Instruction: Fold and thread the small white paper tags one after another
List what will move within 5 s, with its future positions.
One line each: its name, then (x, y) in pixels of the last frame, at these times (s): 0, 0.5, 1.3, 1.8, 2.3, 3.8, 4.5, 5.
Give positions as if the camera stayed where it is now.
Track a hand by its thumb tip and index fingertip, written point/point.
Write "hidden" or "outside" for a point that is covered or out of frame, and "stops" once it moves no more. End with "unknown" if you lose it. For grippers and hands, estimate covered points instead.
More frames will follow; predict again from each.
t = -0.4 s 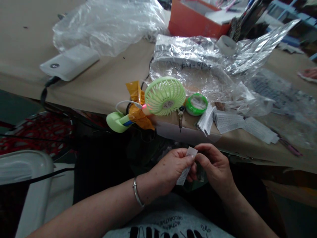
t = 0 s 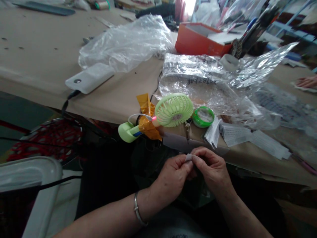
white paper tag bundle: (189, 158) (186, 153) (186, 149) hidden hidden hidden hidden hidden
white paper tag: hidden hidden hidden hidden (220, 143) (212, 174) (206, 178) (209, 178)
left hand: (195, 162)/(197, 172) (185, 148)/(189, 152) (184, 144)/(187, 149) (182, 158)/(185, 153) (203, 166)/(205, 171) (223, 168)/(222, 171) (216, 166)/(212, 173) (219, 166)/(222, 176)
right hand: (194, 158)/(194, 162) (191, 149)/(190, 153) (190, 145)/(189, 147) (221, 154)/(222, 143) (227, 153)/(225, 150) (214, 186)/(208, 186) (260, 159)/(261, 149) (246, 168)/(245, 168)

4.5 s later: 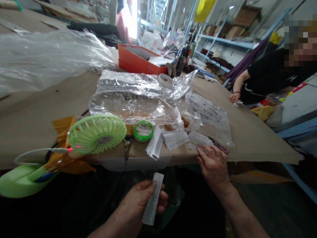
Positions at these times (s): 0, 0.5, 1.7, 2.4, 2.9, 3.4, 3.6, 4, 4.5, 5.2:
white paper tag: (153, 198) (153, 198) (148, 210) (144, 207) (141, 209) (139, 208) (137, 207) (129, 183) (125, 178) (126, 175)
left hand: (161, 180)/(162, 187) (161, 180)/(166, 189) (157, 194)/(159, 210) (152, 189)/(157, 198) (152, 190)/(155, 200) (146, 186)/(150, 200) (145, 187)/(148, 200) (129, 186)/(135, 193) (122, 175)/(128, 177) (121, 172)/(127, 177)
right hand: (197, 157)/(197, 148) (180, 173)/(176, 175) (157, 201)/(149, 183) (153, 192)/(149, 178) (152, 193)/(148, 175) (149, 189)/(148, 182) (145, 186)/(147, 187) (133, 182)/(135, 186) (129, 173)/(129, 177) (130, 171)/(129, 174)

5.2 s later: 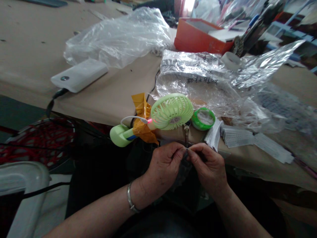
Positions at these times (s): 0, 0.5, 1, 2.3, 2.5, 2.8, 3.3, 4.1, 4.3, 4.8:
white paper tag: hidden hidden (221, 148) (206, 180) (208, 181) (207, 183) (204, 188) (199, 187) (203, 187) (201, 182)
white paper tag: hidden hidden hidden hidden (238, 159) (203, 194) hidden hidden hidden hidden
white paper tag: hidden hidden hidden hidden hidden hidden hidden (259, 157) (272, 165) (195, 194)
left hand: (183, 151)/(187, 157) (185, 166)/(189, 163) (213, 170)/(215, 176) (215, 168)/(218, 174) (216, 169)/(221, 175) (217, 176)/(218, 180) (213, 174)/(214, 179) (210, 173)/(208, 180) (212, 174)/(215, 182) (211, 173)/(213, 176)
right hand: (189, 153)/(188, 155) (217, 153)/(218, 140) (228, 163)/(224, 161) (240, 153)/(235, 151) (239, 172)/(237, 171) (213, 203)/(205, 205) (226, 202)/(217, 196) (272, 166)/(265, 161) (273, 170)/(271, 167) (205, 186)/(197, 188)

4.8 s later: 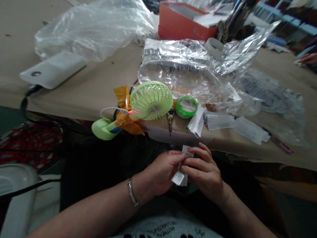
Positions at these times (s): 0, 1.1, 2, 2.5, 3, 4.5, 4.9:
white paper tag: (184, 165) (182, 174) (178, 171) (175, 153) (169, 145) hidden hidden
left hand: (191, 156)/(194, 159) (192, 164)/(193, 174) (189, 158)/(188, 170) (180, 158)/(183, 162) (167, 142)/(171, 146) (163, 151)/(168, 154) (170, 156)/(174, 159)
right hand: (188, 169)/(181, 171) (189, 165)/(184, 153) (188, 159)/(188, 156) (179, 152)/(180, 156) (172, 142)/(172, 143) (189, 114)/(189, 107) (199, 142)/(197, 130)

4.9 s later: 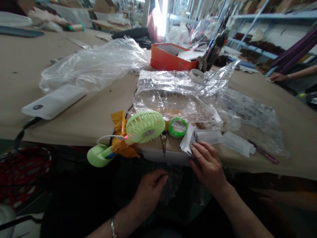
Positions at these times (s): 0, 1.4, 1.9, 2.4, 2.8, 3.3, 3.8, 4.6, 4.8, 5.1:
white paper tag: hidden hidden hidden (193, 188) (188, 192) (188, 194) (184, 189) (183, 197) (183, 198) (180, 194)
white paper tag: hidden (207, 150) (190, 184) (190, 191) (185, 196) (184, 198) hidden hidden hidden hidden
white paper tag: hidden hidden hidden hidden hidden (238, 153) (181, 201) hidden hidden hidden
right hand: (193, 160)/(190, 148) (212, 155)/(208, 149) (194, 188)/(191, 187) (219, 175)/(218, 163) (230, 159)/(230, 149) (241, 161)/(236, 157) (190, 190)/(183, 194) (189, 183)/(187, 174) (187, 191)/(179, 174) (185, 185)/(181, 170)

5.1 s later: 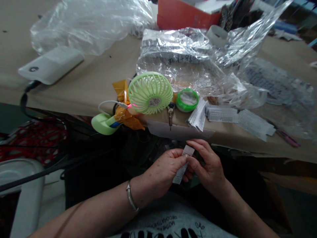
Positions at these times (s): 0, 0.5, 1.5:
white paper tag: (183, 165) (180, 164) (171, 144)
left hand: (195, 157)/(195, 164) (192, 157)/(193, 161) (175, 149)/(179, 151)
right hand: (190, 157)/(187, 144) (189, 157)/(186, 142) (175, 143)/(176, 147)

